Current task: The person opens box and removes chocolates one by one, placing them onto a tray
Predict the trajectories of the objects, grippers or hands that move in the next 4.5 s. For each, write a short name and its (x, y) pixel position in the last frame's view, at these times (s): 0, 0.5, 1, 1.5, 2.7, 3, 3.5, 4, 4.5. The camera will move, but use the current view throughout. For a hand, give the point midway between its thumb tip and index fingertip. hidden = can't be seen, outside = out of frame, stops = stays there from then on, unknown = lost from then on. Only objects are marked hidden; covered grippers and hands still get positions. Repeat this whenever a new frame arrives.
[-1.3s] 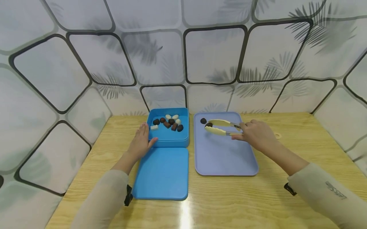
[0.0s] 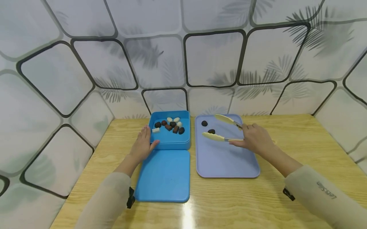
yellow-tipped tongs: (231, 132) (229, 128) (217, 126) (203, 123) (178, 127) (174, 130) (171, 130) (172, 130) (178, 130)
right hand: (238, 137) (236, 132) (223, 129) (208, 127) (184, 128) (182, 135) (176, 134) (176, 136) (184, 136)

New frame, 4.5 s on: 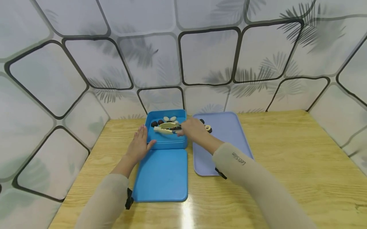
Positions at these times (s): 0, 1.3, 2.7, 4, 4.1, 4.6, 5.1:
yellow-tipped tongs: (174, 129) (195, 124) (237, 136) (229, 129) (227, 129) (217, 125) (203, 120)
white rectangular chocolate: (157, 128) (167, 119) (213, 135) hidden hidden (213, 136) (213, 136)
right hand: (181, 135) (204, 129) (247, 141) (235, 132) (234, 132) (223, 128) (210, 124)

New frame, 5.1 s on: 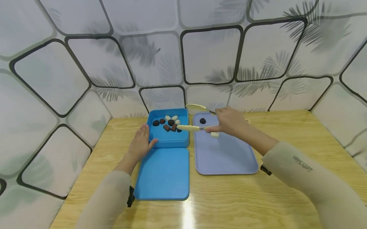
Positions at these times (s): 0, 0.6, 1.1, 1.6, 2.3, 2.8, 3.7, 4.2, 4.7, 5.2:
yellow-tipped tongs: (205, 120) (192, 121) (183, 125) (179, 127) (179, 126) (180, 127) (184, 125) (194, 129) (206, 132) (226, 137)
brown rectangular chocolate: (167, 128) (167, 128) (167, 128) (167, 128) (166, 128) (162, 127) (160, 123) (167, 127) (178, 128) (199, 131)
right hand: (212, 123) (200, 125) (191, 131) (185, 132) (186, 130) (188, 131) (191, 127) (201, 132) (216, 137) (234, 143)

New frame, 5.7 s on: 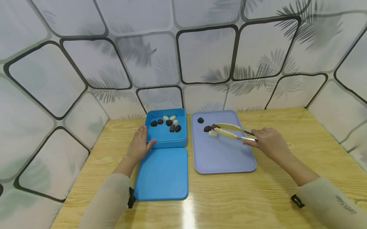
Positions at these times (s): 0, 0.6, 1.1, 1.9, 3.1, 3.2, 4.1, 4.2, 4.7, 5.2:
yellow-tipped tongs: (241, 134) (244, 130) (242, 132) (238, 131) (219, 123) (217, 123) (193, 117) (192, 117) (185, 122) (181, 125)
right hand: (250, 141) (255, 137) (251, 137) (246, 136) (227, 127) (223, 126) (201, 120) (200, 121) (193, 127) (188, 130)

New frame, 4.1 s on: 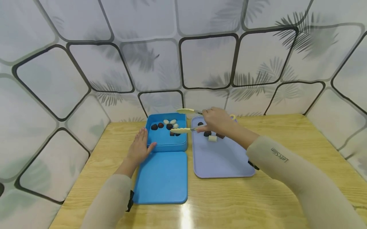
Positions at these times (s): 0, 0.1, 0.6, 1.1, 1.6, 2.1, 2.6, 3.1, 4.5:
yellow-tipped tongs: (194, 121) (193, 121) (186, 125) (182, 129) (182, 130) (183, 129) (183, 132) (193, 141) (245, 143)
brown rectangular chocolate: (172, 134) (172, 134) (172, 134) (172, 134) (172, 130) (168, 129) (165, 131) (172, 138) (222, 137)
right hand: (202, 124) (200, 125) (193, 131) (189, 133) (188, 134) (191, 134) (190, 134) (201, 143) (257, 151)

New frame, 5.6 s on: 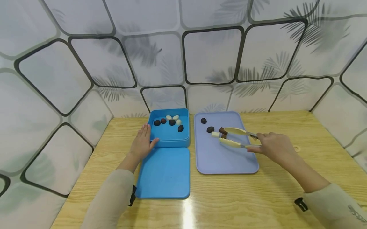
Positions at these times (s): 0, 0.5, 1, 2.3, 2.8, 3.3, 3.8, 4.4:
yellow-tipped tongs: (244, 139) (242, 138) (235, 134) (218, 123) (206, 122) (194, 120) (187, 123) (180, 127)
right hand: (256, 147) (252, 143) (243, 138) (225, 126) (212, 125) (202, 127) (194, 128) (185, 127)

